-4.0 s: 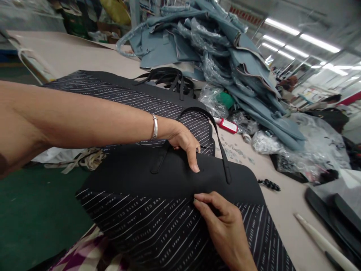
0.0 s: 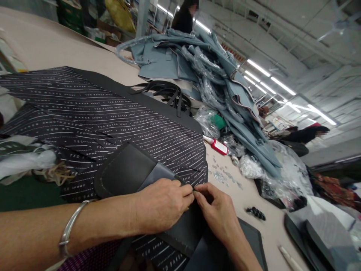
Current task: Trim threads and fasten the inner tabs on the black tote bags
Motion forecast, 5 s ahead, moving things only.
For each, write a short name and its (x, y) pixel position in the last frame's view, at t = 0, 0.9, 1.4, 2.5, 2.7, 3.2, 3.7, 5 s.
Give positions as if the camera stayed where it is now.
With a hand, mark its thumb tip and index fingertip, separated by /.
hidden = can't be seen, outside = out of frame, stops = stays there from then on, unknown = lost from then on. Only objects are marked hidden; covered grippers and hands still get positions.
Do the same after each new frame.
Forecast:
black striped tote bag panel: (180, 222) (183, 229) (181, 228) (186, 229) (187, 228) (184, 229) (184, 230) (178, 229)
white tapered hand tool: (290, 260) (290, 260) (290, 260) (311, 247) (241, 202) (216, 196) (216, 194) (184, 166)
left hand: (185, 208)/(188, 206) (185, 208)/(191, 204) (185, 208)/(189, 205) (183, 209)/(188, 207) (183, 207)/(188, 206) (184, 207)/(189, 205) (183, 208)/(188, 206) (177, 205)/(179, 207)
right hand: (197, 193)/(193, 193) (201, 195)/(197, 198) (197, 191)/(199, 200) (332, 254)/(337, 250) (282, 201)/(273, 202) (242, 181)/(235, 187) (244, 174)/(233, 179) (170, 157)/(169, 172)

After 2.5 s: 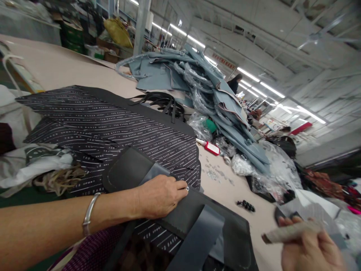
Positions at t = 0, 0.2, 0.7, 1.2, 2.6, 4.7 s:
black striped tote bag panel: (180, 218) (182, 218) (180, 221) (181, 222) (177, 222) outside
white tapered hand tool: (292, 232) (230, 196) (206, 190) (204, 186) (177, 165) hidden
left hand: (178, 202)/(183, 200) (178, 201)/(182, 200) (179, 200)/(183, 199) (178, 201)/(183, 200) (173, 200)/(175, 203) (185, 227)/(176, 234)
right hand: (301, 231)/(306, 227) (258, 188)/(252, 191) (227, 176)/(222, 181) (225, 167)/(217, 172) (165, 157)/(165, 169) outside

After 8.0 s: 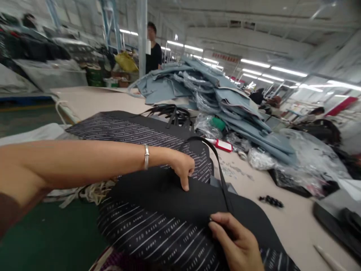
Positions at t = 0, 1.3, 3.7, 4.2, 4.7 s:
black striped tote bag panel: (186, 218) (175, 216) hidden hidden (165, 207)
small black stud: (210, 219) (197, 223) hidden hidden (197, 214)
left hand: (187, 191)/(186, 177) (195, 206)/(198, 205) (118, 101)/(117, 99) (105, 103)/(104, 100) (185, 177)/(186, 170)
right hand: (212, 224)/(210, 221) (200, 228)/(199, 231) unknown

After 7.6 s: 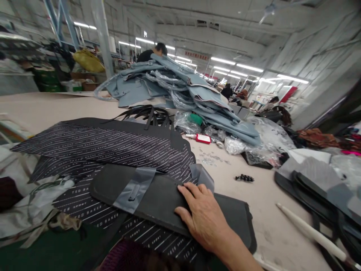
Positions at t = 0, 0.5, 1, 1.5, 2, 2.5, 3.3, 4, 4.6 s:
black striped tote bag panel: (169, 207) (163, 202) (167, 196) (156, 189) (147, 184) (168, 205) (169, 208) (170, 207) (172, 209)
right hand: (178, 208)/(179, 188) (177, 210)/(179, 187) (215, 164)/(211, 163) (201, 158)/(199, 163) (196, 157)/(194, 164) (178, 181)/(175, 188) (178, 179)/(178, 186) (180, 179)/(179, 186) (179, 180)/(175, 185)

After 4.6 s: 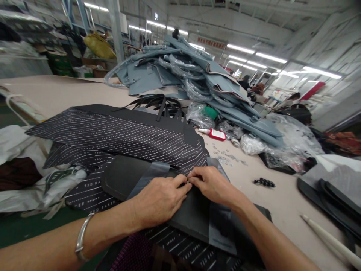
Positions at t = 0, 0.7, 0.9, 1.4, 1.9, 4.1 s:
white tapered hand tool: (331, 241) (331, 241) (331, 241) (331, 241) (331, 241) (278, 193)
right hand: (193, 179)/(189, 185) (194, 181)/(193, 188) (194, 179)/(192, 186) (195, 181)/(195, 188) (194, 183)/(189, 185) (310, 182)/(303, 180)

